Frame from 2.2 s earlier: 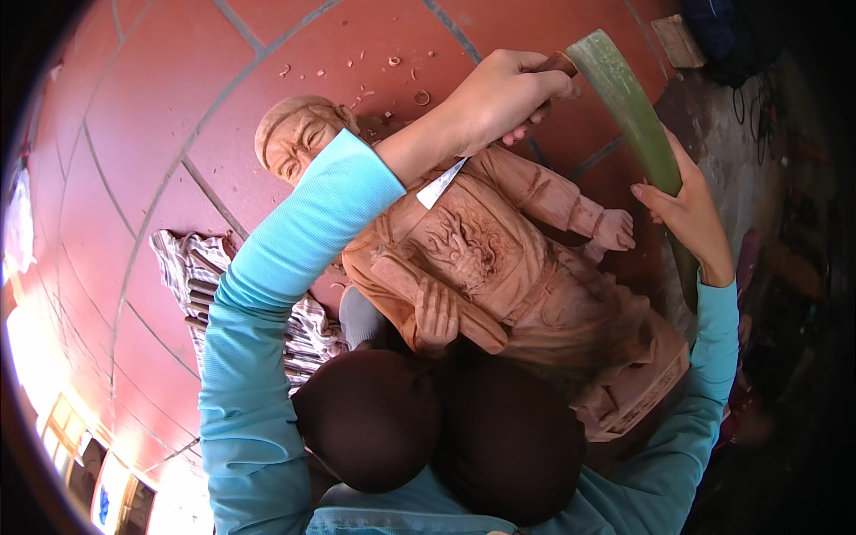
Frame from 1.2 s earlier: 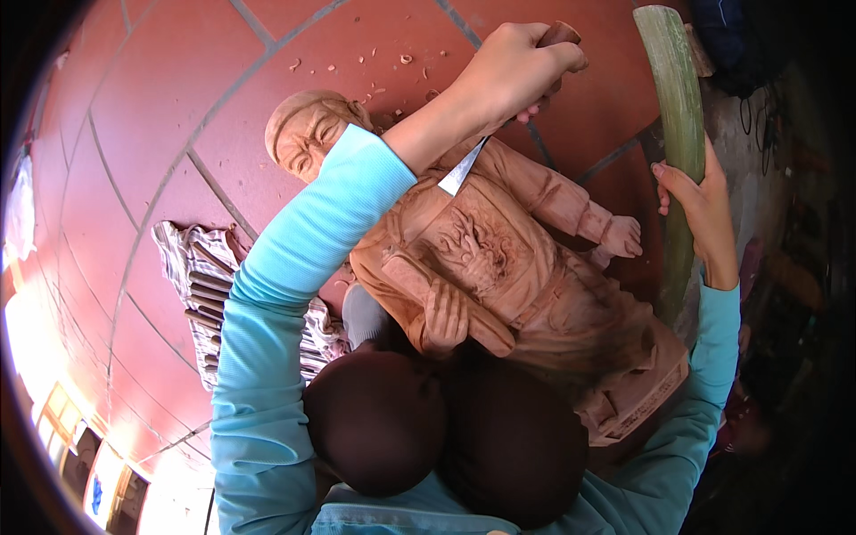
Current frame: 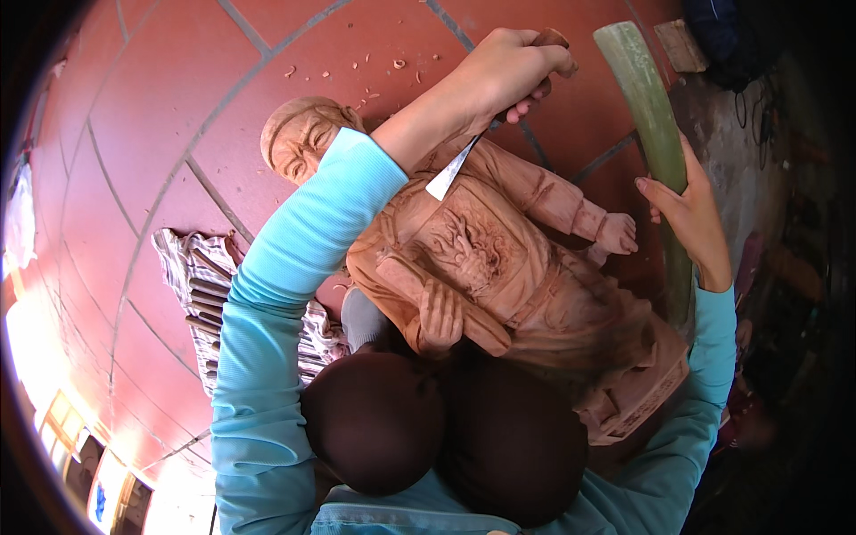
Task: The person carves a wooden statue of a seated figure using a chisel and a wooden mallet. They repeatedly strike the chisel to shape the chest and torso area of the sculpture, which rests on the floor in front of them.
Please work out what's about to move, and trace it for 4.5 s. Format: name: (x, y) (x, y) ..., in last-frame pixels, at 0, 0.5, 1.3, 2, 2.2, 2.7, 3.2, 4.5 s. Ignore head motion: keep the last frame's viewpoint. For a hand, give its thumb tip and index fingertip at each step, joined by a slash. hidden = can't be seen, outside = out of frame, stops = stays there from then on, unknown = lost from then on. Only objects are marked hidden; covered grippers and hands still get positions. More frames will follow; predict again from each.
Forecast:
flat chisel with wooden handle: (495, 122) (491, 136) (485, 140) (491, 137) (490, 138) (486, 146) (448, 132) (485, 153)
green wooden club mallet: (663, 150) (665, 138) (676, 134) (656, 149) (667, 149) (663, 155) (651, 178) (639, 139)
left hand: (574, 65)/(568, 70) (569, 91)/(564, 94) (570, 93)/(558, 99) (567, 94)/(560, 98) (569, 93)/(561, 100) (569, 107)/(561, 111) (534, 59)/(527, 70) (567, 115)/(555, 131)
right hand: (644, 180)/(657, 119) (644, 175)/(650, 114) (650, 176)/(661, 117) (649, 180)/(663, 113) (650, 192)/(659, 126) (647, 197)/(660, 126) (633, 218)/(651, 153) (631, 162)/(627, 92)

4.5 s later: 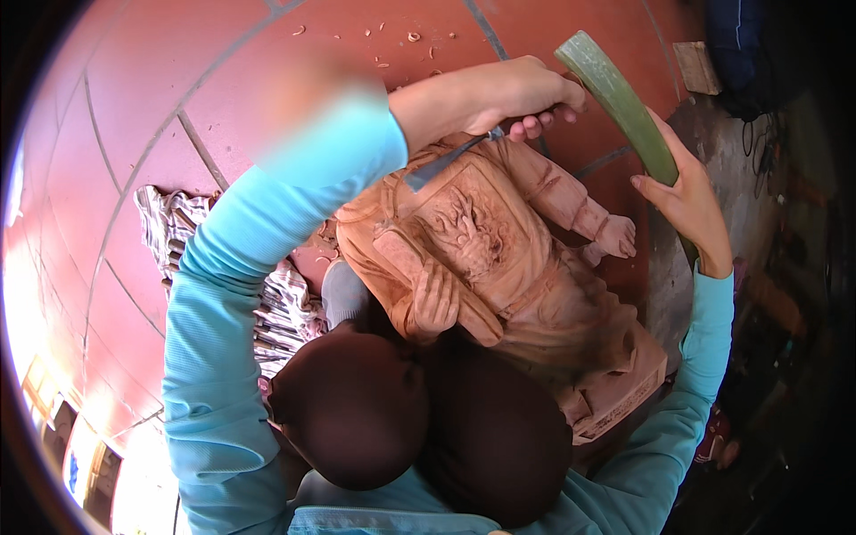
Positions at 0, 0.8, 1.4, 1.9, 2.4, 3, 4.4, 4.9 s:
flat chisel with wooden handle: (495, 134) (533, 221) (530, 204) (529, 202) (528, 199) (530, 202) (514, 235) (498, 232)
green wooden club mallet: (650, 144) (693, 251) (717, 302) (720, 285) (686, 275) (681, 268) (707, 340) (698, 347)
left hand: (585, 108)/(570, 122) (604, 271)/(606, 254) (616, 254)/(616, 234) (610, 251)/(607, 233) (588, 250)/(610, 226) (606, 259)/(612, 235) (579, 280)/(581, 272) (573, 294)/(574, 281)
right hand: (638, 166)/(645, 98) (645, 217)/(677, 196) (668, 226)/(703, 212) (681, 228)/(711, 223) (669, 211)/(679, 214) (656, 211)/(669, 214) (673, 272)/(699, 270) (678, 261)/(711, 272)

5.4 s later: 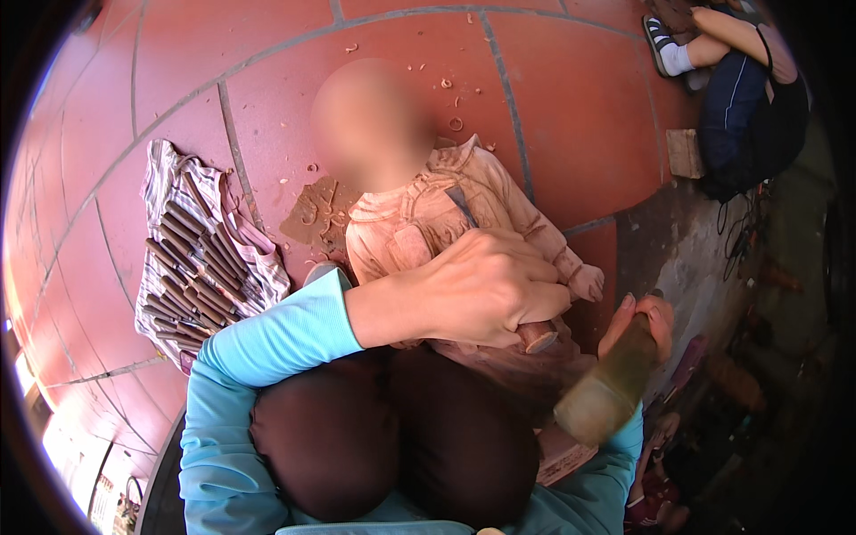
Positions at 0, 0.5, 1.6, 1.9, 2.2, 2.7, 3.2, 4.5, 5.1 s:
flat chisel with wooden handle: (487, 251) (481, 251) (460, 255) (458, 253) (456, 253) (454, 259) (451, 244) (453, 269) (487, 248)
green wooden club mallet: (618, 368) (603, 361) (599, 383) (593, 385) (579, 369) (579, 384) (587, 388) (591, 373) (651, 374)
left hand: (515, 324)/(533, 305) (513, 321)/(529, 304) (488, 336)/(493, 316) (484, 335)/(482, 316) (482, 336)/(480, 316) (481, 351)/(477, 330) (498, 315)/(459, 308) (506, 345)/(480, 341) (567, 287)/(537, 286)
right hand: (629, 298)/(650, 306) (630, 293)/(647, 306) (633, 295)/(653, 321) (633, 295)/(639, 323) (629, 291)/(629, 313) (619, 301)/(622, 323) (623, 292)/(631, 311) (616, 292)/(634, 298) (627, 291)/(658, 294)

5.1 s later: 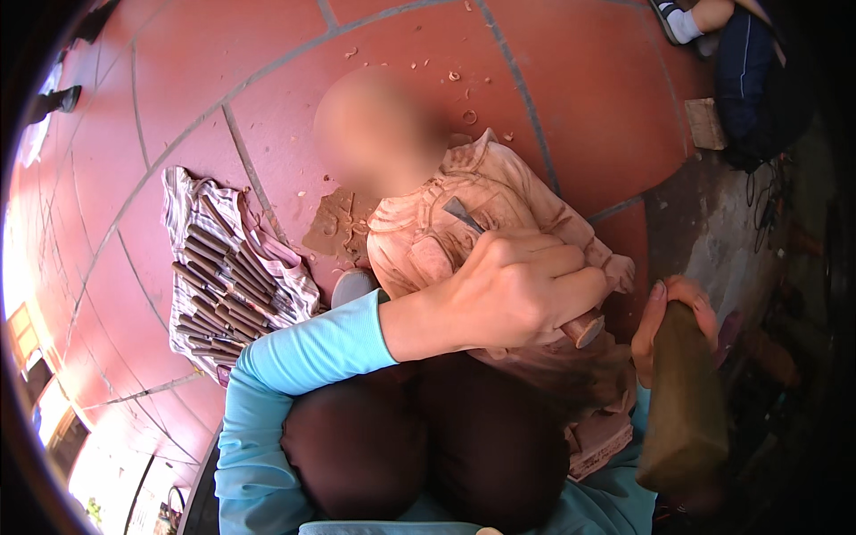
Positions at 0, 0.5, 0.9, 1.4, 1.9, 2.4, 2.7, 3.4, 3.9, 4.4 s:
flat chisel with wooden handle: (508, 254) (509, 252) (508, 250) (498, 253) (504, 252) (503, 249) (501, 249) (506, 249) (504, 235) (521, 219)
green wooden club mallet: (682, 374) (694, 359) (652, 348) (657, 337) (641, 335) (678, 360) (695, 364) (674, 320) (625, 259) (678, 238)
left hand: (594, 289)/(563, 292) (566, 297)/(568, 287) (568, 299)/(570, 286) (580, 303)/(547, 313) (569, 301)/(564, 289) (561, 308)/(572, 284) (559, 305)/(571, 284) (570, 296)/(570, 280) (590, 245)/(566, 246) (597, 208)/(561, 212)
right hand: (658, 285)/(689, 290) (661, 283)/(688, 279) (650, 268)/(672, 271) (644, 271)/(666, 272) (658, 270)/(676, 267) (657, 283)/(690, 286) (668, 286)/(705, 288) (644, 265)/(670, 255) (640, 241)/(658, 230) (642, 234)/(674, 218)

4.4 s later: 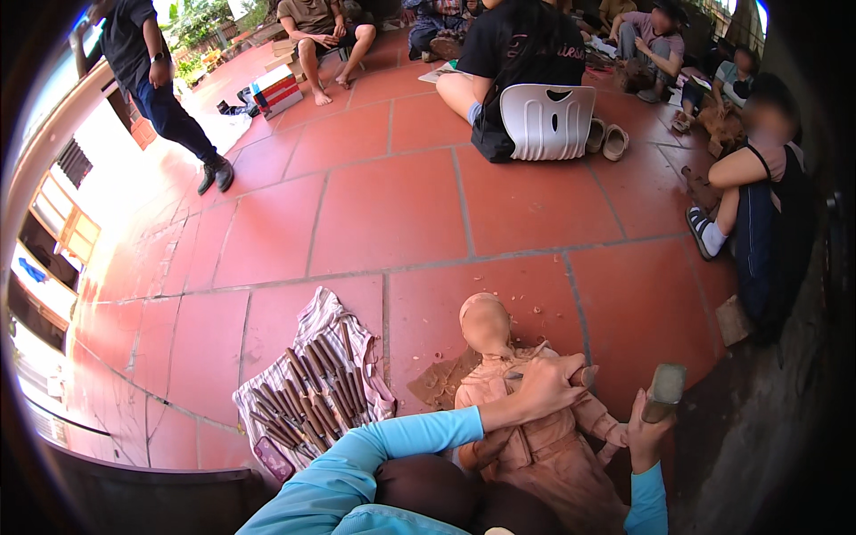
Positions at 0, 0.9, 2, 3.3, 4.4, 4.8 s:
flat chisel with wooden handle: (548, 377) (536, 395) (544, 385) (546, 378) (572, 381) (572, 395)
green wooden club mallet: (662, 395) (664, 403) (669, 410) (646, 404) (672, 368) (665, 375)
left hand: (592, 372)/(572, 375) (573, 413)/(570, 402) (589, 402)/(580, 387) (590, 390)/(583, 379) (610, 423)/(611, 407) (606, 420)/(606, 404)
right hand: (636, 399)/(656, 380) (641, 399)/(641, 397) (646, 407)/(653, 391) (655, 396)/(656, 399) (616, 412)/(650, 392) (621, 409)/(650, 390)

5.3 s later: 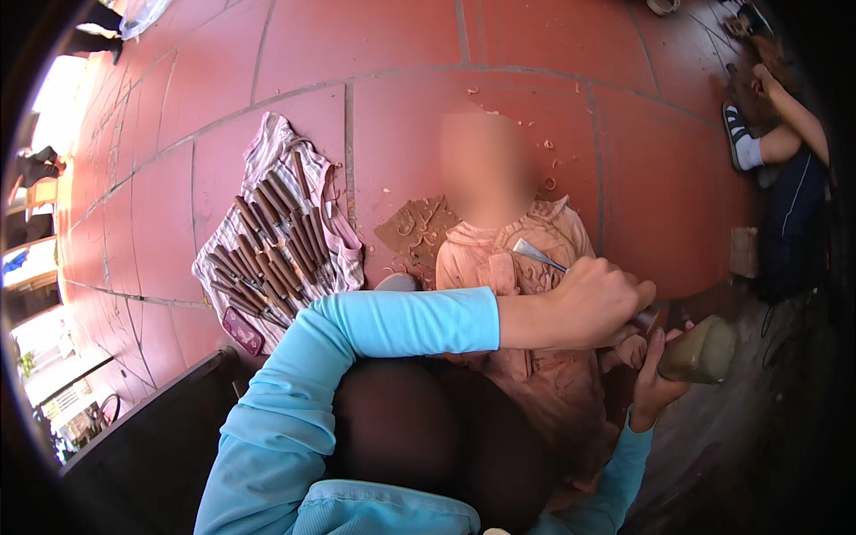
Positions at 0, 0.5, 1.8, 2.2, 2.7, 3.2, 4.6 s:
flat chisel with wooden handle: (578, 278) (571, 284) (569, 285) (570, 285) (571, 283) (571, 299) (556, 284)
green wooden club mallet: (687, 354) (698, 372) (721, 362) (661, 335) (719, 371) (666, 341) (689, 367)
right hand: (663, 332)/(670, 333) (659, 343)/(684, 331) (688, 330)/(705, 324) (668, 334)/(688, 315) (672, 342)/(678, 335) (655, 340)/(682, 324) (663, 353)/(676, 340)

